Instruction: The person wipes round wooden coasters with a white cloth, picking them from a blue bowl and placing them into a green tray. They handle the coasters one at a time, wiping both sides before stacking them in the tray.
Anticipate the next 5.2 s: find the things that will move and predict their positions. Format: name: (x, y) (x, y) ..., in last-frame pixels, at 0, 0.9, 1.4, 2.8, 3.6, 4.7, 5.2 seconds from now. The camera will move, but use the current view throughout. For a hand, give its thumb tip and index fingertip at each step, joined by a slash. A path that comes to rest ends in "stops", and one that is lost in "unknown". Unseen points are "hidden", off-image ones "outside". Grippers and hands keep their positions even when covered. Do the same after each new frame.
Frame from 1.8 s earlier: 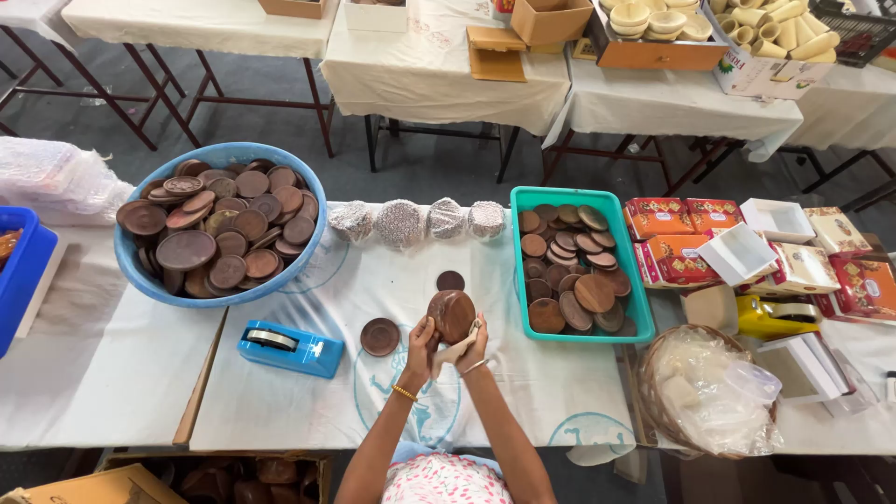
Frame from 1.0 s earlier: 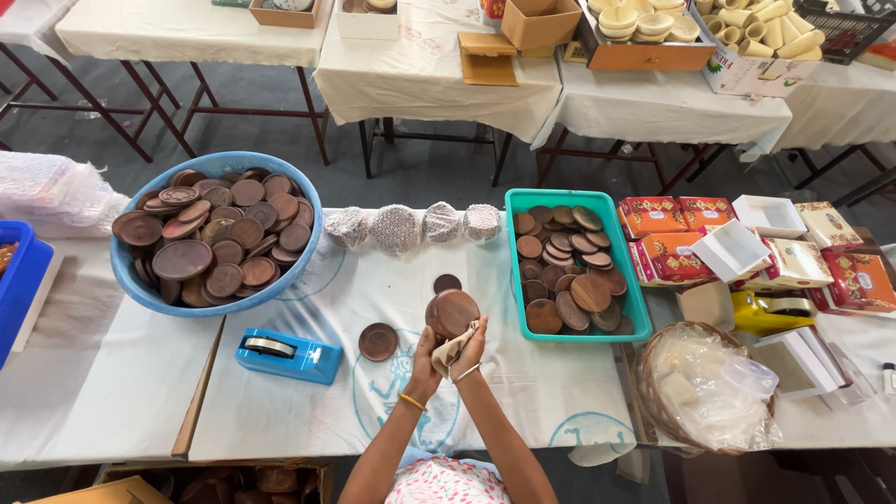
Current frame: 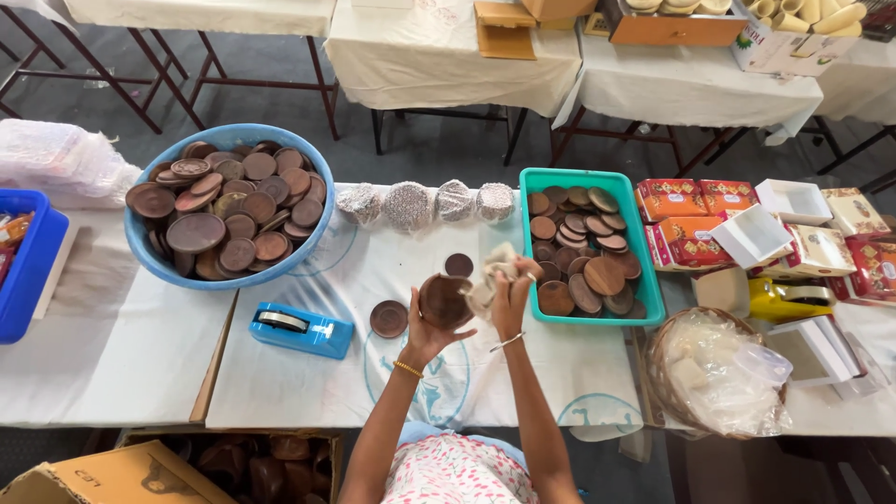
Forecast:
round wooden bowl: (445, 301) (458, 303) (462, 304) (451, 308) (455, 313) (461, 315) (457, 320)
white wiping cloth: (493, 277) (463, 331) (466, 331) (457, 324) (456, 334) (462, 350) (459, 349)
left hand: (411, 287)/(454, 282) (434, 286)/(455, 283) (442, 288)/(464, 283) (442, 288)/(459, 289) (448, 290)/(465, 291) (456, 302)/(465, 291) (450, 309)/(461, 290)
right hand: (499, 268)/(515, 260) (467, 321)/(461, 307) (469, 321)/(469, 310) (445, 330)/(449, 316) (458, 331)/(455, 317) (471, 320)/(467, 313) (463, 324)/(464, 314)

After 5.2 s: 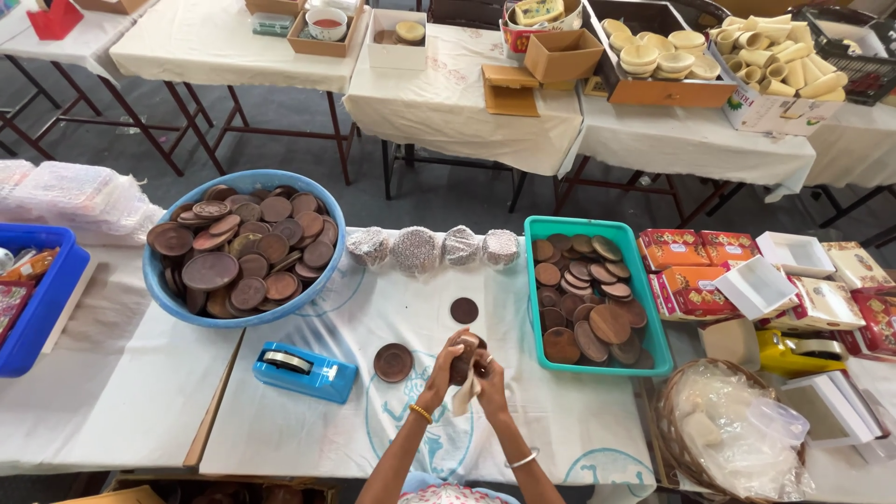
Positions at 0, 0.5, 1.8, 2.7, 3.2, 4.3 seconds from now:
round wooden bowl: (465, 358) (465, 354) (459, 370) (457, 383) (453, 376) (449, 365)
white wiping cloth: (466, 388) (473, 368) (459, 398) (467, 381) (458, 381) (455, 369)
red and orange box lid: (876, 321) (876, 321) (876, 321) (876, 321) (876, 321) (850, 361)
left hand: (458, 346)/(470, 328) (456, 341)/(466, 328) (454, 352)/(459, 342) (456, 362)/(457, 348) (438, 362)/(455, 359) (431, 350)/(447, 346)
right hand: (471, 363)/(472, 352) (471, 359)/(471, 345) (464, 381)/(460, 371) (487, 356)/(462, 351) (497, 378)/(513, 367) (769, 360)/(812, 355)

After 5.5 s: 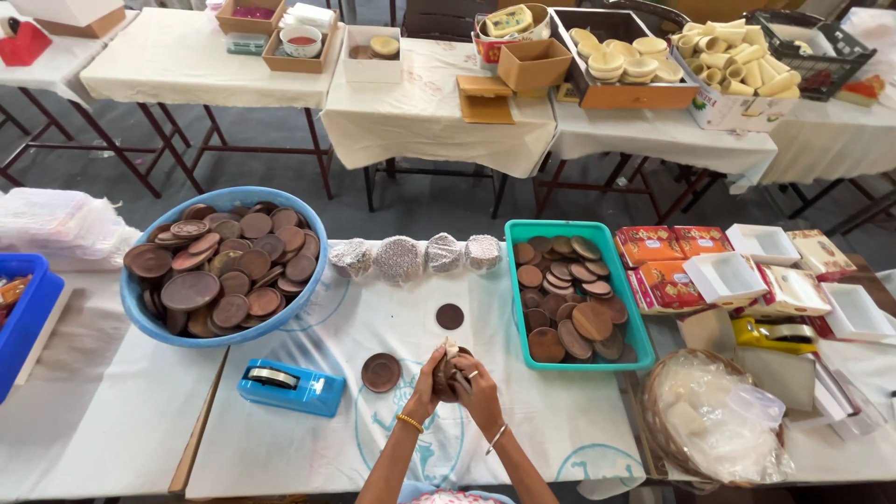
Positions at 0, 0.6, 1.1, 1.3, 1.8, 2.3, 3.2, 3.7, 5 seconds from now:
white wiping cloth: (454, 358) (455, 366) (458, 406) (456, 400) (463, 382) (460, 371) (462, 374) (458, 385) (463, 363)
left hand: (440, 347)/(457, 350) (448, 356)/(462, 367) (449, 357)/(459, 355) (449, 356)/(460, 354) (452, 357)/(466, 367) (450, 357)/(464, 368) (453, 356)/(467, 358) (446, 356)/(460, 356) (452, 354)/(456, 348)
right hand: (456, 379)/(457, 361) (459, 379)/(454, 367) (456, 394)/(463, 389) (452, 395)/(455, 390) (459, 380)/(463, 371) (453, 382)/(455, 371) (462, 377)/(456, 365) (454, 389)/(451, 382) (463, 386)/(458, 370)

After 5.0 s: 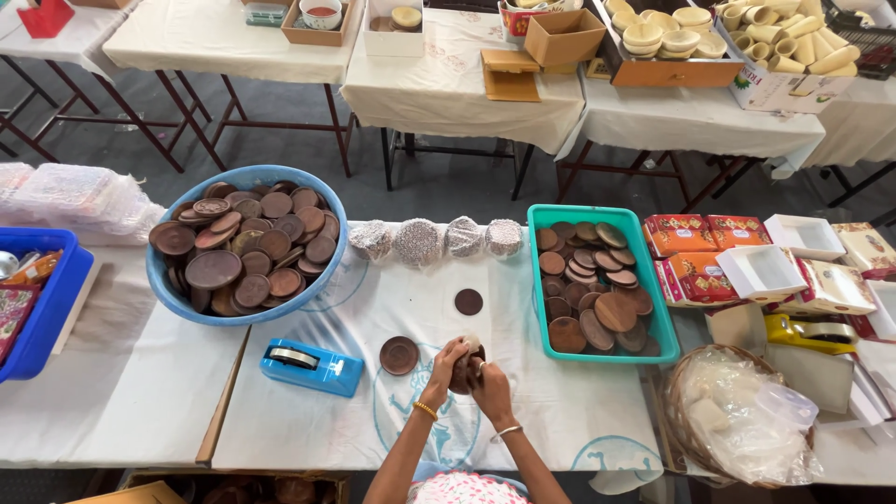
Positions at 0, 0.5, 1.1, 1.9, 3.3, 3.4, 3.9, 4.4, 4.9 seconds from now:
round wooden bowl: (466, 368) (464, 377) (466, 373) (460, 339) (459, 341) (457, 334) (464, 361) (457, 353) (457, 351)
white wiping cloth: (475, 353) (471, 372) (466, 402) (459, 315) (465, 317) (471, 312) (496, 322) (487, 320) (483, 326)
left hand: (464, 344)/(468, 337) (464, 350)/(475, 353) (470, 352)/(473, 344) (448, 312)/(471, 307) (439, 317)/(448, 334) (434, 315)/(442, 333) (471, 324)/(471, 327) (459, 323)/(458, 317) (465, 322)/(464, 320)
right hand: (474, 376)/(469, 360) (477, 379)/(477, 376) (461, 393)/(462, 383) (454, 341)/(476, 319) (476, 325)/(479, 308) (492, 318)/(494, 308) (494, 312)/(484, 302) (512, 303)/(515, 294) (499, 313)/(508, 295)

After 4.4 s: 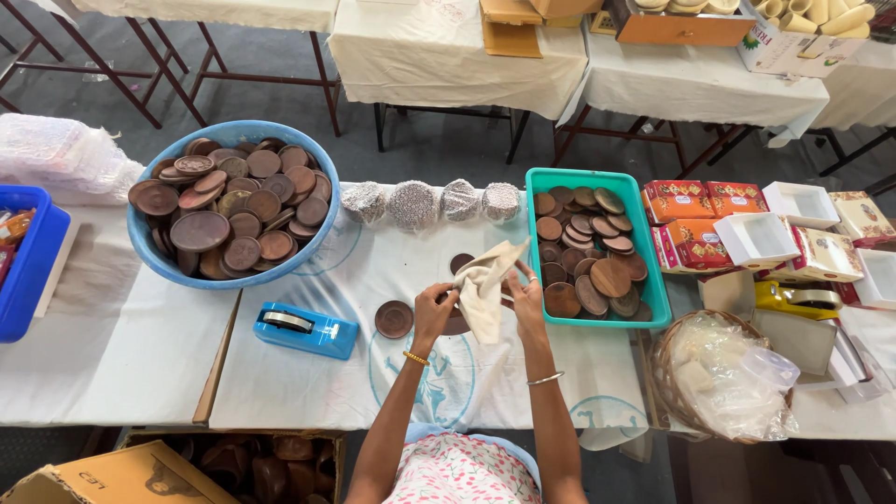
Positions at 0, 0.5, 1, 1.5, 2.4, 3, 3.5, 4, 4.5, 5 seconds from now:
round wooden bowl: (454, 319) (453, 317) (447, 312) (450, 314) (455, 318) (466, 313) (477, 315) (485, 310) (483, 297) (454, 288)
white wiping cloth: (484, 287) (480, 293) (460, 289) (475, 326) (460, 305) (473, 293) (488, 300) (512, 308) (487, 299) (467, 289)
left hand: (456, 290)/(455, 284) (463, 289)/(461, 286) (452, 281)/(455, 291) (471, 319)/(463, 305) (457, 308)/(457, 298) (462, 314)/(470, 301) (475, 311)/(484, 296) (456, 293)/(468, 305) (473, 310)/(480, 307) (447, 304)/(457, 300)
right hand: (510, 271)/(513, 261) (497, 280)/(506, 262) (486, 305)/(501, 277) (481, 303)/(486, 297) (448, 322)/(456, 301) (476, 298)/(475, 272) (491, 300)/(497, 281) (531, 294)/(514, 280) (491, 300)/(509, 278) (454, 308)/(458, 280)

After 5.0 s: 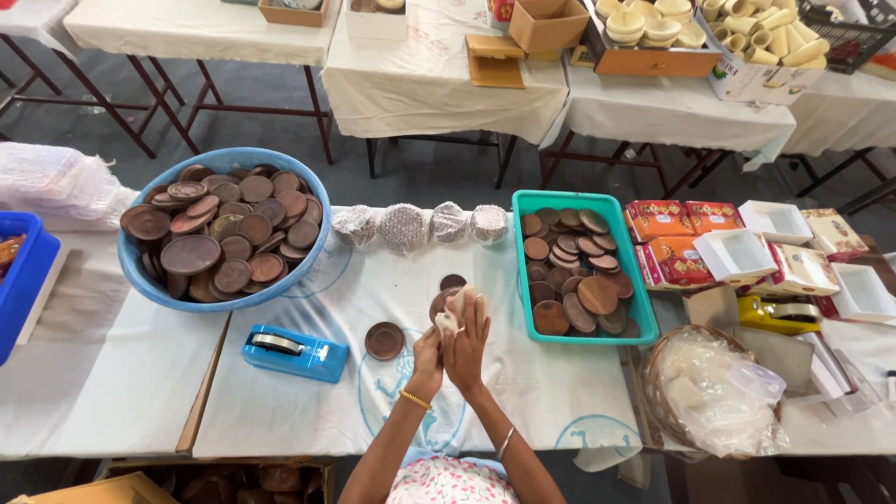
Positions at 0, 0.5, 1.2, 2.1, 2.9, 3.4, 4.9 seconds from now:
round wooden bowl: (447, 309) (448, 309) (470, 336) (446, 328) (435, 336) (449, 323) (472, 313)
white wiping cloth: (459, 309) (459, 312) (493, 312) (465, 311) (441, 317) (459, 318) (501, 303)
left hand: (440, 325)/(449, 321) (433, 321)/(451, 319) (452, 338)/(450, 314) (442, 330)/(441, 323) (454, 344)/(441, 328) (450, 333)/(450, 316) (444, 312)/(452, 302)
right hand: (446, 328)/(450, 300) (444, 327)/(452, 301) (500, 297)/(480, 304) (458, 318)/(471, 298) (434, 321)/(435, 307) (461, 327)/(476, 302) (509, 293)/(487, 288)

